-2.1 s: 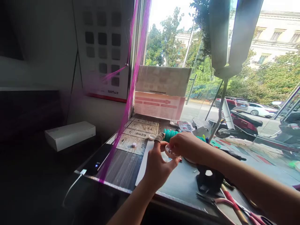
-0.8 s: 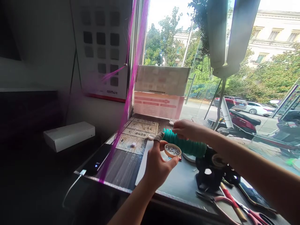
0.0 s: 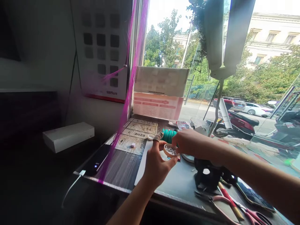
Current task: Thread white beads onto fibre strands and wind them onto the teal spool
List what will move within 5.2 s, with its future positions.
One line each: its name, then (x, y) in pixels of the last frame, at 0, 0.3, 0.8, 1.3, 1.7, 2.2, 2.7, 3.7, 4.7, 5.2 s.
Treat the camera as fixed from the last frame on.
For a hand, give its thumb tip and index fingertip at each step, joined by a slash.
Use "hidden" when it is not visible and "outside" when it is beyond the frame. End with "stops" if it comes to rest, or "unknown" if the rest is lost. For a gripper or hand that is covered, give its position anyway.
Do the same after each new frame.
small round dish of white beads: (171, 151) (170, 151) (170, 150) (171, 150) (172, 151) (172, 150) (173, 151) (177, 150) (178, 151) (180, 151)
left hand: (177, 158)/(170, 146) (177, 157)/(170, 146) (177, 157)/(169, 144) (177, 156)/(168, 144) (177, 156)/(168, 146) (177, 156)/(169, 145) (179, 158)/(170, 145) (182, 156)/(173, 144) (183, 157)/(174, 145) (186, 156)/(177, 144)
right hand: (179, 150)/(176, 152) (175, 149)/(177, 153) (174, 148)/(176, 154) (177, 139)/(178, 139) (176, 134)/(175, 131) (177, 135)/(176, 132) (181, 151)/(178, 153) (180, 136)/(188, 138) (183, 144)/(184, 146) (187, 146)/(185, 151)

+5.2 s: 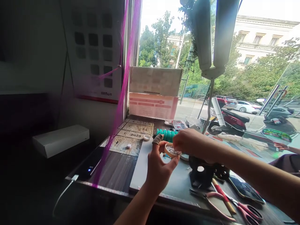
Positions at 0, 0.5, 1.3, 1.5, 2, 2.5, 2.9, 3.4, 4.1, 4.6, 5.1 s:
small round dish of white beads: (172, 151) (173, 150) (173, 150) (174, 149) (175, 150) (174, 149) (176, 152) (176, 150) (177, 149) (178, 151) (180, 150)
left hand: (178, 156)/(169, 145) (179, 156)/(170, 145) (178, 156)/(169, 143) (179, 156)/(170, 144) (180, 155)/(170, 144) (179, 156)/(170, 144) (184, 158)/(174, 146) (182, 156)/(172, 145) (183, 156)/(173, 145) (183, 157)/(173, 144) (188, 158)/(178, 145)
right hand: (180, 146)/(178, 151) (176, 138)/(178, 142) (180, 146)/(180, 150) (180, 139)/(184, 142) (180, 133)/(185, 137) (180, 133)/(184, 138) (182, 152)/(180, 154) (185, 137)/(189, 140) (188, 137)/(192, 140) (185, 137)/(187, 141) (188, 152)/(186, 154)

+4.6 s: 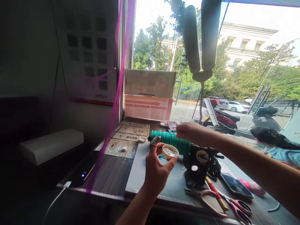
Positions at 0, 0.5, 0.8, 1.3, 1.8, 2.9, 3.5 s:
left hand: (175, 157)/(166, 145) (179, 158)/(170, 146) (179, 157)/(171, 145) (179, 157)/(169, 145) (179, 156)/(170, 145) (183, 159)/(174, 145) (183, 157)/(172, 142)
right hand: (177, 137)/(179, 141) (180, 153)/(179, 154) (178, 145)/(177, 150) (182, 137)/(180, 134) (182, 137)/(183, 134) (185, 151)/(189, 155) (190, 139)/(193, 141)

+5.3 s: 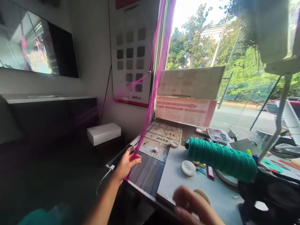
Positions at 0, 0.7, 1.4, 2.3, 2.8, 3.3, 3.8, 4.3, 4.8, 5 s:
bundle of magenta fibre strands: (153, 100) (149, 108) (152, 109) (155, 109) stops
left hand: (140, 156)/(136, 147) (138, 170)/(134, 161) (138, 174)/(133, 163) (138, 174)/(130, 162) (140, 177)/(132, 164) (138, 174)/(129, 162) (138, 175)/(130, 162) (138, 173)/(131, 162) (140, 175)/(133, 163) (140, 175)/(133, 163)

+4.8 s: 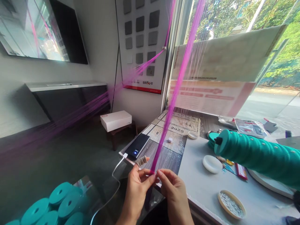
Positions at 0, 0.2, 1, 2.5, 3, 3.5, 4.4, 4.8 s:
bundle of magenta fibre strands: (176, 92) (175, 93) (176, 93) (173, 77) (179, 76) stops
left hand: (158, 173)/(148, 156) (159, 174)/(148, 156) (158, 173)/(148, 157) (150, 172)/(143, 157) (179, 192)/(180, 185) (178, 177)/(172, 176) unknown
right hand: (158, 171)/(157, 175) (157, 172)/(156, 175) (162, 172)/(160, 172) (167, 182)/(163, 184) unknown

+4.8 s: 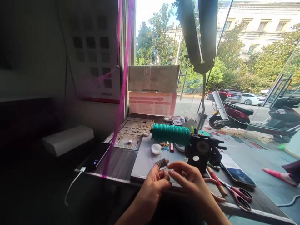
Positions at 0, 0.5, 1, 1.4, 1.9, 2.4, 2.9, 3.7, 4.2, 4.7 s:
left hand: (174, 184)/(172, 163) (167, 171)/(167, 162) (162, 172)/(160, 171) (156, 163)/(154, 165) (140, 135)/(139, 138) (149, 135)/(148, 137) (149, 137)/(147, 139) (135, 139)/(141, 144) (142, 152)/(145, 162) (148, 157)/(146, 159)
right hand: (169, 170)/(167, 170) (163, 165)/(163, 169) (167, 167)/(165, 173) (161, 162)/(160, 164) (150, 123)/(151, 126) (150, 127)/(151, 131) (149, 132)/(151, 133) (144, 137)/(145, 138) (137, 151)/(139, 154) (149, 155)/(151, 161)

